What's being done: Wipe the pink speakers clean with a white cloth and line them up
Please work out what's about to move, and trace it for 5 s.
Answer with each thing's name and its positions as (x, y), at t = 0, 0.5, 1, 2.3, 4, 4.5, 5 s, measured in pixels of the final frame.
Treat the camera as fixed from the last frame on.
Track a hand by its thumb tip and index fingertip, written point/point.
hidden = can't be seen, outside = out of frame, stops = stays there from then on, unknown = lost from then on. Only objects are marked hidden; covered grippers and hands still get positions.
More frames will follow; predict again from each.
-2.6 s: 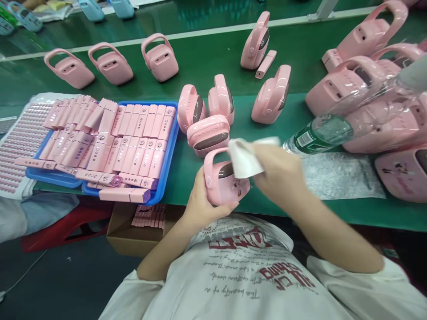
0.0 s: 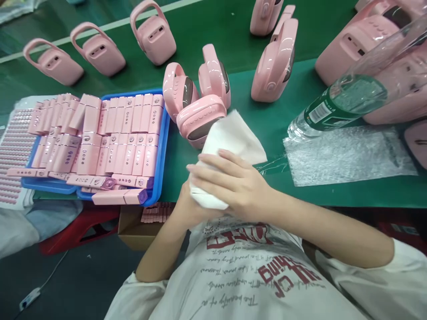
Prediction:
white cloth: (225, 156) (250, 157) (228, 186) (268, 156) hidden (293, 137) (326, 174)
pink speaker with handle: hidden (223, 178) hidden (240, 178) hidden outside outside
pink speaker with handle: (155, 34) (155, 34) (155, 34) (155, 34) (155, 34) (189, 58) (261, 109)
right hand: (206, 190)/(195, 183) (262, 173)/(237, 161) (228, 216)/(207, 205) (284, 152)/(258, 168) unknown

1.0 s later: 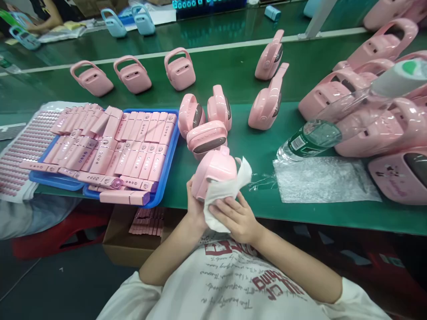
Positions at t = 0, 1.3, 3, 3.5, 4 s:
white cloth: (225, 194) (257, 168) hidden (276, 157) (298, 186)
pink speaker with handle: hidden (236, 189) hidden (222, 53) (222, 53)
pink speaker with handle: (180, 69) (180, 69) (180, 69) (205, 91) (254, 135)
right hand: (223, 221)/(205, 209) (266, 166)/(250, 179) unknown

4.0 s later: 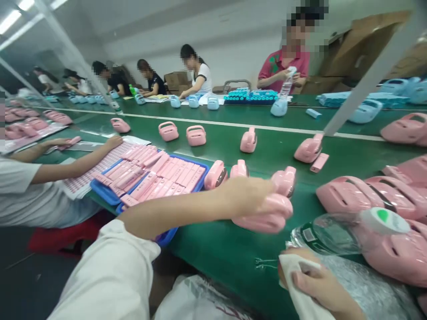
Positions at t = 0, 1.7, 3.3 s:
white cloth: (302, 286) (227, 201) (264, 217)
pink speaker with handle: (267, 213) (255, 218) (255, 218)
pink rectangular microphone: hidden (210, 233) (242, 236)
left hand: (280, 201)/(262, 198) (188, 193)/(235, 201) (236, 213)/(251, 226)
right hand: (289, 271)/(286, 276) (215, 232)/(200, 215) (256, 208)/(240, 198)

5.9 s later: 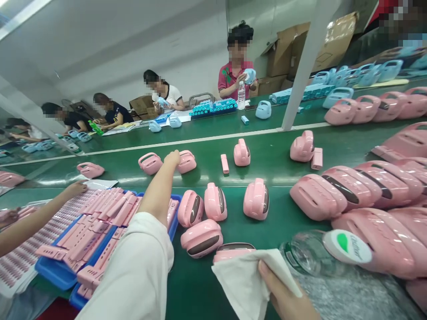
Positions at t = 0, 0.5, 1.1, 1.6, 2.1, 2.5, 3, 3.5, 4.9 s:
white cloth: (251, 281) (261, 290) (265, 277) (258, 276) (256, 277) (264, 259) (260, 269) (275, 281) (262, 288)
pink speaker with handle: (186, 161) (166, 176) (198, 293) stops
pink rectangular microphone: (225, 164) (225, 164) (225, 164) (224, 160) (222, 156) (220, 231) (225, 250) (217, 242) (241, 157)
left hand: (185, 158)/(180, 155) (136, 170)/(149, 165) (184, 280)/(193, 274) unknown
right hand: (255, 259)/(246, 261) (267, 264)/(260, 257) (268, 256)/(264, 249) (267, 257)/(256, 259) (266, 254)/(257, 251) (275, 264)/(252, 233) (236, 257)/(228, 254) (268, 248)/(266, 260) (263, 258)/(252, 269)

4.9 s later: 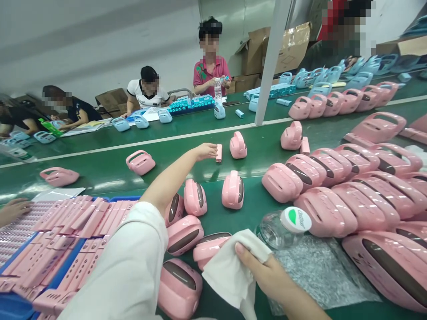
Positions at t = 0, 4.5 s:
white cloth: (235, 271) outside
pink speaker with handle: (232, 191) outside
pink rectangular microphone: (219, 153) (224, 227)
left hand: (221, 154)/(221, 151) outside/(184, 284)
right hand: (235, 244)/(227, 256) outside/(234, 295)

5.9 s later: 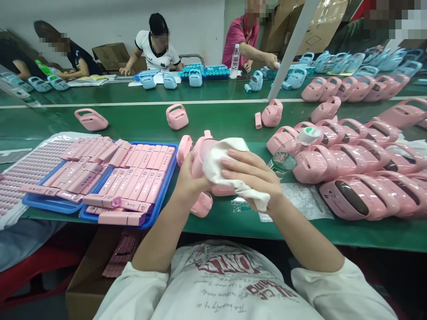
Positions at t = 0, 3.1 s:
white cloth: (230, 167) (250, 151)
pink speaker with handle: (206, 160) (203, 100)
left hand: (225, 175)/(213, 144) (149, 134)/(156, 152)
right hand: (235, 193)/(224, 174) (250, 149)/(249, 145)

